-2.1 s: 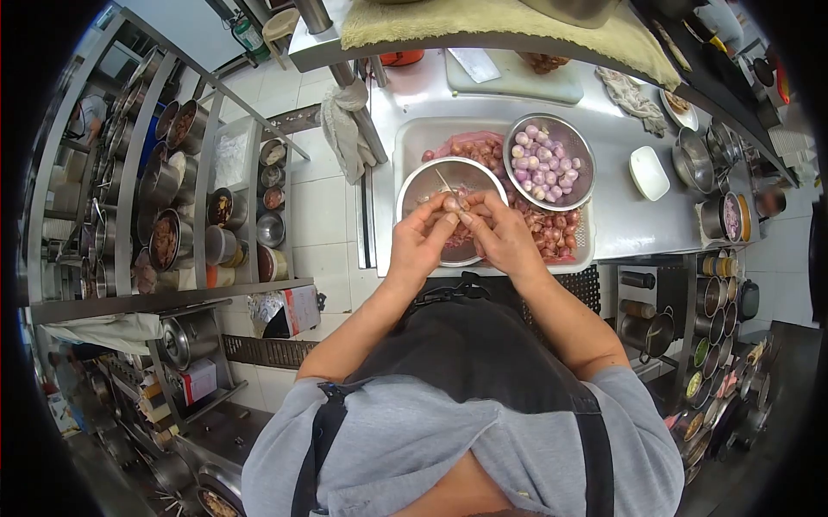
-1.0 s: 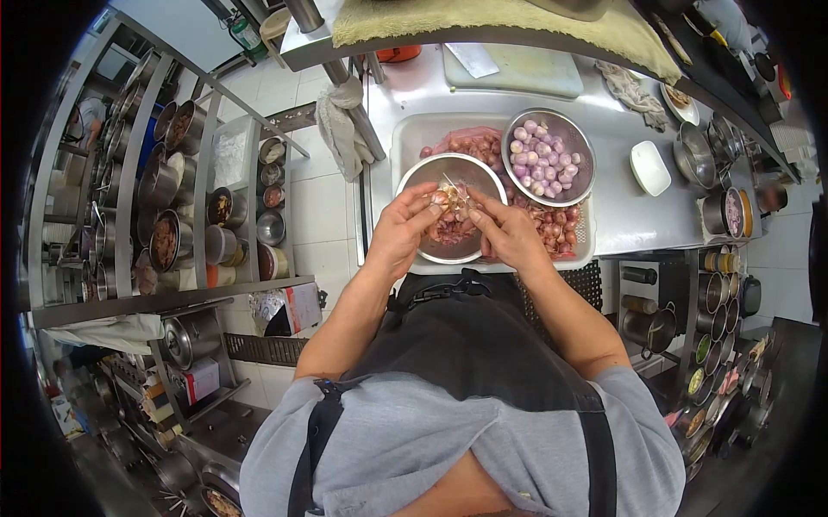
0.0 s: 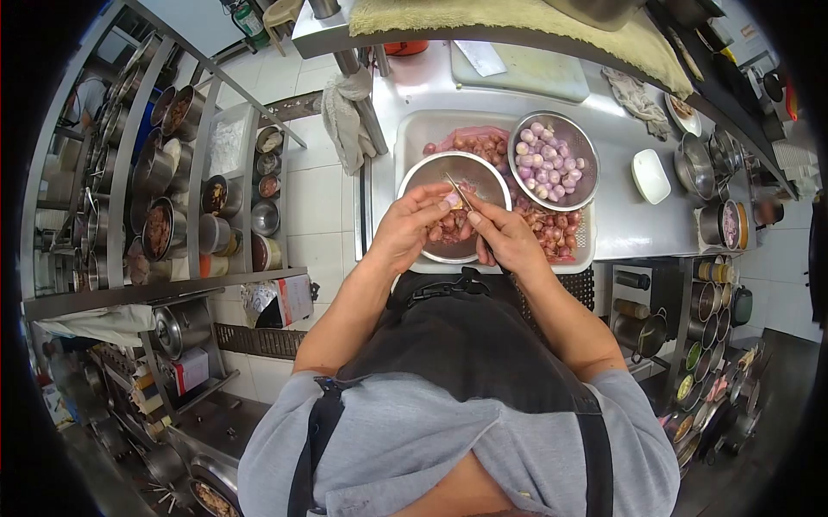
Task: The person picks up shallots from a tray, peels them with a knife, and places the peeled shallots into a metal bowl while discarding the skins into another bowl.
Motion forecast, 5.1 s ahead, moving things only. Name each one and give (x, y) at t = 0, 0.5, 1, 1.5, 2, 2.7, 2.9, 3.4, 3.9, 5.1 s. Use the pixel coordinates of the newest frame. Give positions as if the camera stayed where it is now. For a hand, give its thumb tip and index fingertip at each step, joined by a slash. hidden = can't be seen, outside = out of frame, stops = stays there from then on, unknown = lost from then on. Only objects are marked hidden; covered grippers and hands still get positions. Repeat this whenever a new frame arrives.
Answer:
small black-handled paring knife: (467, 204) (465, 216) (461, 213) (476, 207) (466, 210) (467, 208) (480, 196) (490, 194) (476, 203) (470, 211)
left hand: (446, 200)/(450, 191) (441, 196)/(445, 188) (452, 216)/(452, 204) (447, 205)/(458, 188) (453, 209)/(454, 200) (451, 209)/(454, 195) (450, 205)/(455, 188) (436, 199)/(441, 193) (429, 195)/(438, 188) (448, 207)/(455, 198)
right hand: (472, 212)/(461, 192) (473, 232)/(469, 198) (469, 219)/(465, 195) (480, 210)/(466, 198) (469, 219)/(467, 196) (470, 219)/(465, 199) (483, 205)/(477, 188) (490, 200)/(487, 184) (483, 213)/(479, 190) (474, 217)/(462, 200)

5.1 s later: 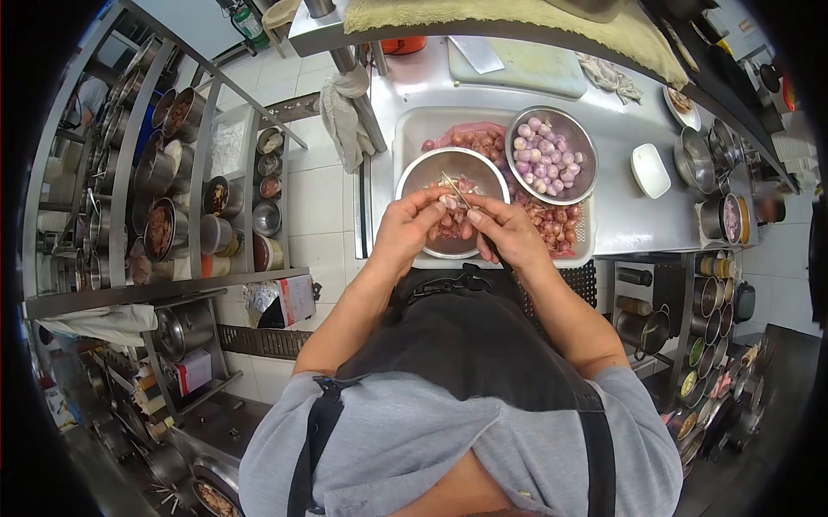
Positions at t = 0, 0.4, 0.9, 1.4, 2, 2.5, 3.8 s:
right hand: (471, 210)/(459, 194) (468, 227)/(461, 199) (474, 215)/(465, 195) (481, 210)/(474, 185) (460, 225)/(454, 194) (465, 225)/(463, 190) (466, 221)/(458, 193)

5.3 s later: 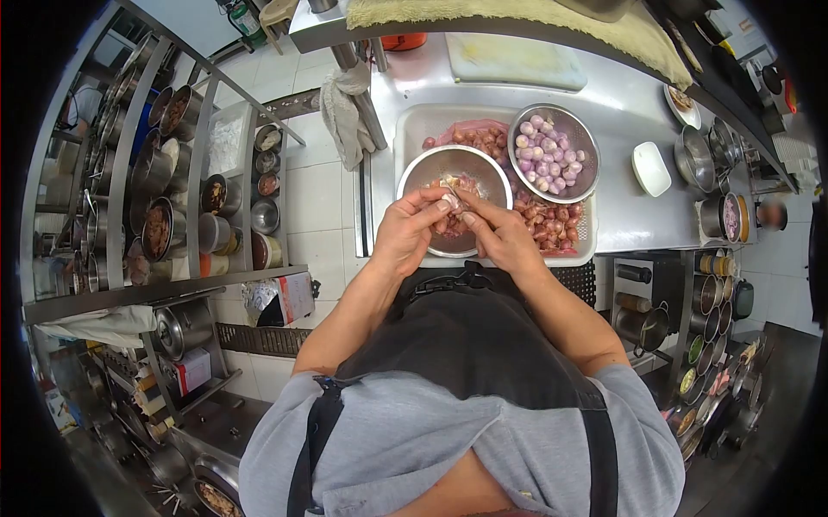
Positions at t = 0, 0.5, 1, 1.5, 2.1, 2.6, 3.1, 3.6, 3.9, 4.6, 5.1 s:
small black-handled paring knife: (463, 206) (464, 211) (468, 205) (479, 198) (490, 212) (502, 228) (490, 201) (475, 203) (477, 197) (473, 206) (471, 206)
left hand: (444, 201)/(448, 190) (441, 192)/(443, 184) (448, 201)/(449, 188) (443, 196)/(447, 183) (439, 187)/(446, 185) (498, 157)/(500, 136) (454, 187)/(458, 179) (454, 188)/(461, 176) (454, 190)/(461, 178) (454, 193)/(459, 176) (455, 193)/(456, 169)
right hand: (469, 214)/(461, 187) (471, 225)/(465, 195) (472, 212)/(461, 192) (483, 205)/(474, 186) (488, 222)/(489, 194) (500, 233)/(500, 214) (499, 212)/(492, 192) (480, 214)/(475, 184) (480, 211)/(474, 184) (478, 219)/(471, 187) (473, 217)/(465, 190)

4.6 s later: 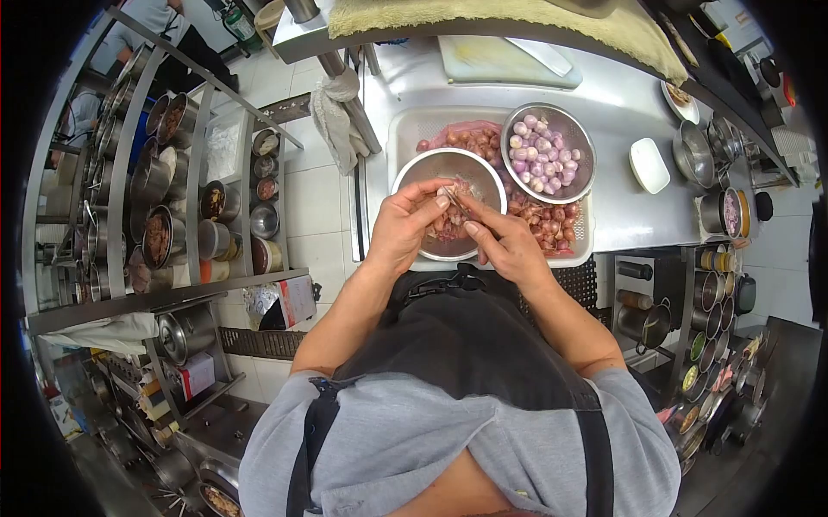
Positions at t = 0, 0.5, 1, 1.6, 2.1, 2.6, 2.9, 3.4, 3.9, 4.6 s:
small black-handled paring knife: (463, 211) (462, 211) (452, 203) (464, 199) (472, 192) (454, 207) (463, 196) (463, 196) (454, 211) (463, 195)
left hand: (444, 198)/(450, 181) (446, 197)/(447, 173) (443, 196)/(433, 173) (443, 192)/(436, 168) (434, 188)/(432, 176) (435, 190)/(430, 182) (432, 191)/(429, 179) (431, 192)/(429, 174) (433, 196)/(436, 183) (434, 197)/(440, 180)
right hand: (469, 224)/(461, 192) (464, 221)/(456, 194) (460, 214)/(454, 186) (465, 199)/(451, 181) (474, 202)/(469, 177) (460, 215)/(455, 187) (468, 207)/(458, 191) (471, 215)/(466, 186) (462, 223)/(458, 194) (468, 213)/(465, 190)

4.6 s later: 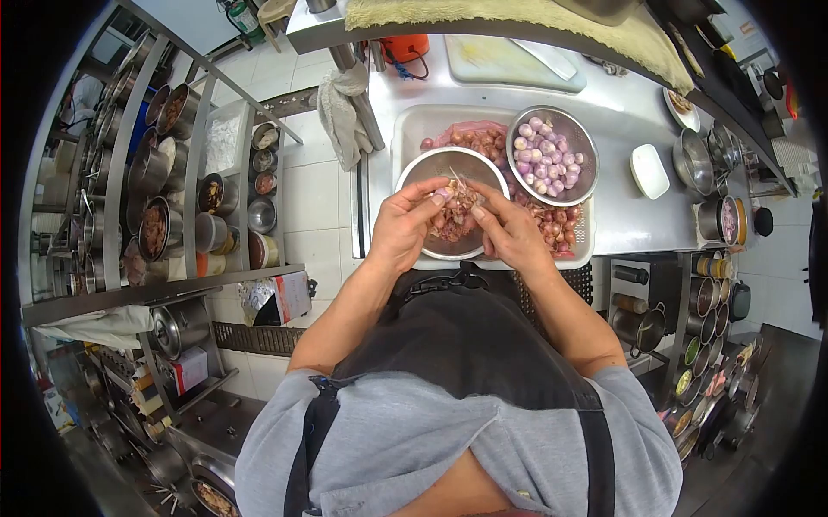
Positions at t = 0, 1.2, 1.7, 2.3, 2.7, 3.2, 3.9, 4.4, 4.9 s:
small black-handled paring knife: (470, 194) (464, 205) (476, 201) (479, 203) (458, 212) (457, 210) (460, 206) (474, 204) (493, 221)
small reddish-purple shallot: (442, 195) (453, 198) (448, 196) (441, 194) (445, 193) (445, 195) (449, 203) (442, 199) (489, 142)
left hand: (441, 195)/(447, 179) (449, 201)/(453, 185) (446, 194)/(456, 183) (438, 192)/(439, 179) (438, 193)/(444, 182) (441, 196)/(439, 186) (447, 201)/(448, 189) (436, 193)/(446, 185) (497, 149)/(496, 126)
right hand: (475, 213)/(471, 189) (468, 213)/(462, 199) (477, 205)/(469, 193) (479, 217)/(476, 185) (468, 230)/(466, 196) (467, 224)/(463, 189) (469, 219)/(461, 197) (479, 217)/(474, 194) (497, 235)/(498, 213)

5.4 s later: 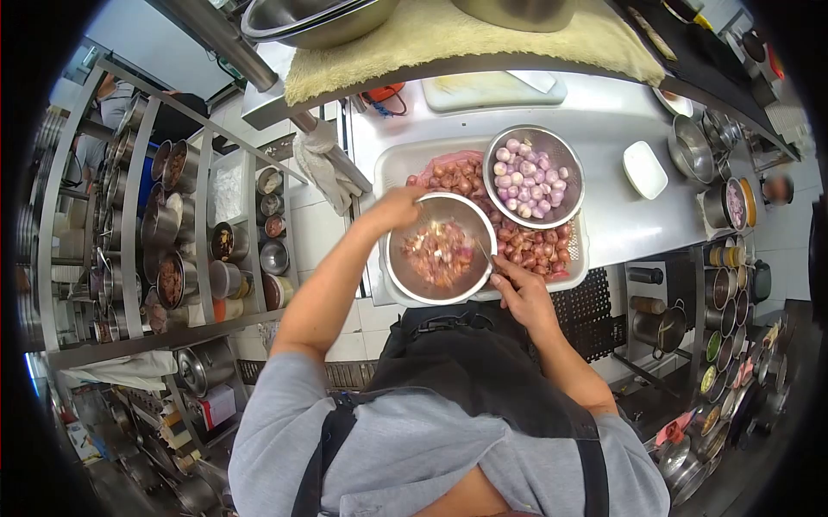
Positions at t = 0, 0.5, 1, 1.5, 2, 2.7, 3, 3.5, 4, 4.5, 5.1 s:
small black-handled paring knife: (492, 264) (490, 265) (538, 265) (542, 266) (542, 266) (539, 265) (541, 268) (536, 266) (493, 236) (487, 230) (497, 231)
metal bowl of shallot skins: (441, 248) (442, 244) (476, 251) (479, 252) (478, 254) (475, 256) (477, 257) (474, 256) (432, 230) (432, 245) (421, 255)
left hand: (425, 204)/(426, 190) (422, 170)/(423, 164) (396, 163)/(403, 157) (411, 200)/(415, 194) (412, 171)/(420, 163) (417, 175)/(416, 175) (425, 185)/(423, 172) (420, 179)/(418, 176) (406, 208)/(398, 196) (416, 271)/(416, 257) (420, 248)/(421, 237)
right hand: (495, 276)/(496, 257) (488, 276)/(487, 262) (533, 277)/(530, 260) (534, 279)/(533, 264) (536, 278)/(534, 262) (531, 276)/(531, 259) (533, 276)/(534, 258) (527, 277)/(527, 258) (488, 249)/(489, 232) (483, 240)/(480, 225) (492, 246)/(492, 219)

